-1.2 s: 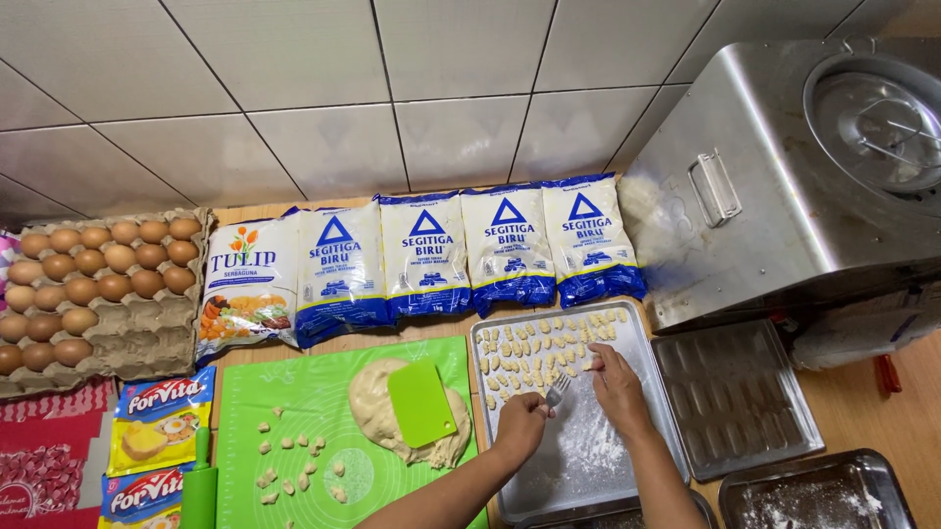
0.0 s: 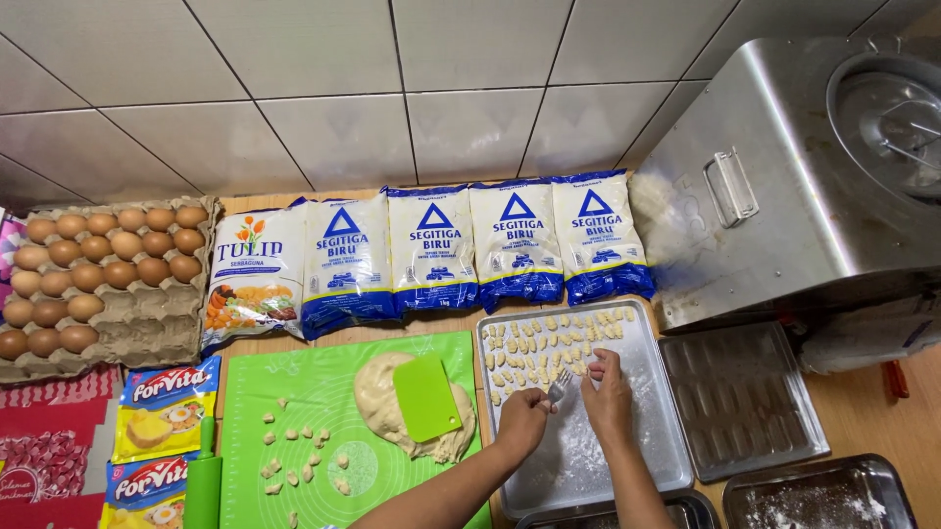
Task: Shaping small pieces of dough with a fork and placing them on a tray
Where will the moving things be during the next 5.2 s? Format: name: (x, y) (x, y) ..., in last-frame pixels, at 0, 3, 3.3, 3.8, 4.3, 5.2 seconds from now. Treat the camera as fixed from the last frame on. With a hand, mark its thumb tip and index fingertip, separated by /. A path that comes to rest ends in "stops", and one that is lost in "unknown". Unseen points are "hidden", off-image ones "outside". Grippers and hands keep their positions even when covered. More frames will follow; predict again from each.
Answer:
metal fork: (553, 395) (338, 509) (254, 514) (266, 448) (271, 447) (272, 515)
small dough piece: hidden hidden hidden hidden (310, 400) (266, 486)
left hand: (546, 401)/(554, 413) outside outside/(265, 504) (267, 470)/(278, 483) (269, 470)/(284, 474) outside
right hand: (585, 377)/(596, 354) (354, 453)/(351, 450) (264, 472)/(262, 480) (333, 394)/(320, 377) (304, 398)/(308, 393) (263, 480)/(265, 475)

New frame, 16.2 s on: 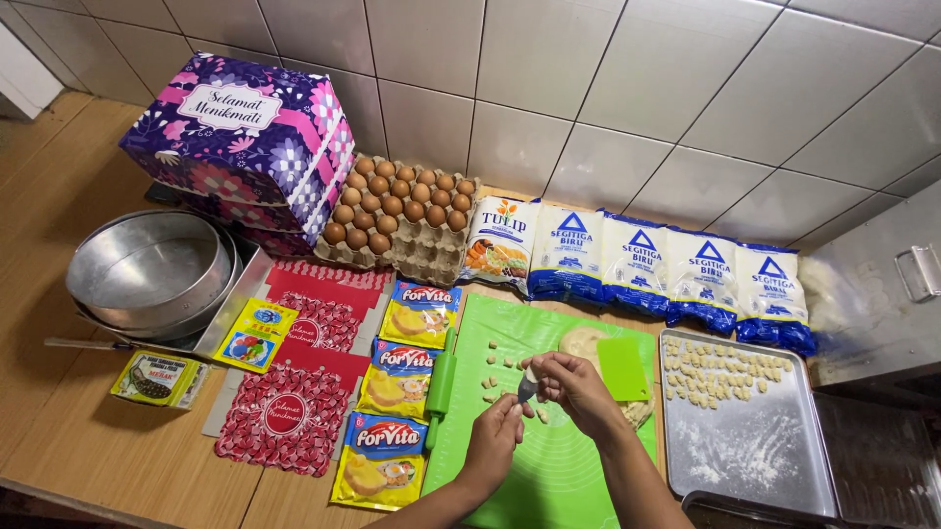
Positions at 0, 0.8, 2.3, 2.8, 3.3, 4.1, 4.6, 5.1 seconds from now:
metal fork: (522, 400) (514, 405) (513, 410) (517, 411) (518, 413) (518, 412) (522, 413) (532, 421)
small dough piece: (531, 373) (523, 377) (527, 378) (528, 380) (530, 381) (531, 383) (536, 378) (550, 386)
left hand: (519, 406)/(531, 418) (512, 413)/(521, 426) (512, 417)/(521, 431) (514, 419)/(524, 433) (514, 420)/(525, 433) (515, 420)/(525, 434) (518, 420)/(528, 434) (528, 427)/(539, 440)
right hand: (536, 357)/(522, 366) (525, 373)/(523, 383) (517, 390)/(526, 387) (528, 375)/(526, 385) (528, 378)/(529, 380) (534, 378)/(528, 357) (543, 369)/(531, 356) (548, 386)/(543, 360)

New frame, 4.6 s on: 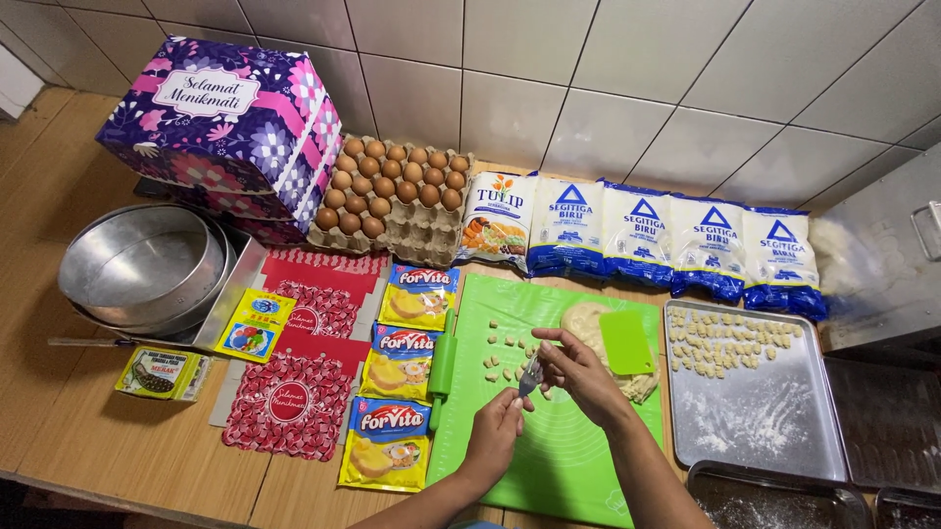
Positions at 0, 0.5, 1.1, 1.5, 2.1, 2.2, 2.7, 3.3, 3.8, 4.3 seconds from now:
metal fork: (523, 392) (534, 401) (570, 417) (602, 423) (622, 415) (634, 410) (700, 397) (726, 381) stops
small dough piece: (537, 357) (551, 365) (589, 383) (622, 387) (652, 389) (666, 390) (733, 413) (745, 383) (741, 370) (747, 370)
left hand: (519, 400)/(531, 414) (531, 407)/(542, 419) (567, 425)/(579, 438) (596, 433)/(608, 447) (615, 424)/(626, 439) (626, 420)/(636, 435) (691, 407)/(696, 422) (716, 386)/(723, 400) stops
right hand: (543, 348)/(531, 336) (549, 365)/(543, 338) (588, 385)/(580, 359) (620, 394)/(612, 372) (657, 381)/(655, 369) (668, 385)/(667, 373) (731, 403)/(738, 398) (750, 374)/(757, 372) (737, 370)/(746, 368) (746, 379)/(750, 364)

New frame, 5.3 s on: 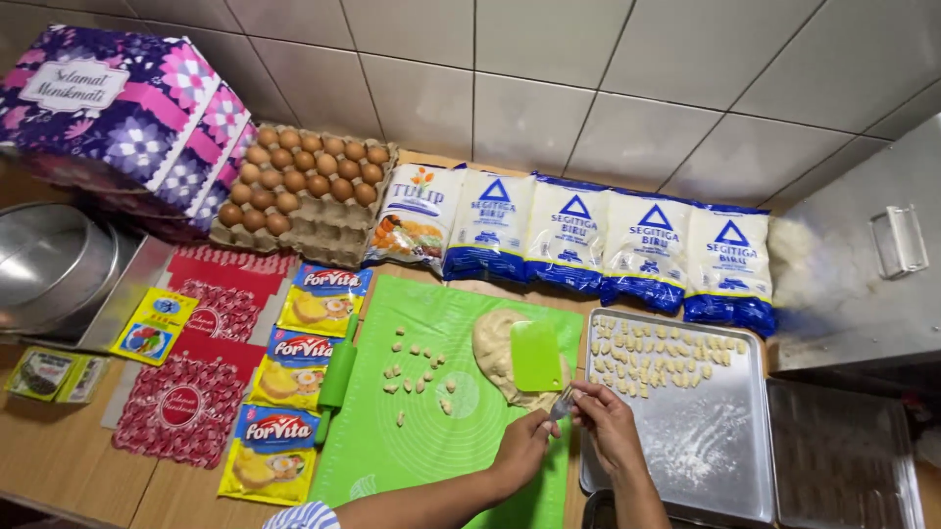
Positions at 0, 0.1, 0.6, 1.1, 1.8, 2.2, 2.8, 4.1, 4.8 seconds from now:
metal fork: (556, 413) (529, 414) (449, 421) (416, 412) (408, 404) (405, 409) (403, 416) stops
small dough piece: (445, 406) (445, 406) (450, 404) (454, 402) (416, 377) (412, 381) (404, 384) stops
left hand: (548, 425)/(555, 436) (522, 426)/(529, 439) (443, 431)/(452, 443) (412, 421)/(422, 433) (405, 412)/(414, 426) (400, 418)/(411, 432) (399, 426)/(409, 440) stops
right hand: (574, 396)/(572, 383) (547, 396)/(544, 385) (466, 391)/(462, 384) (458, 409)/(454, 401) (422, 375)/(421, 366) (425, 372)/(421, 354) (415, 382)/(409, 372) (405, 398)/(407, 378) (415, 389)/(410, 372)

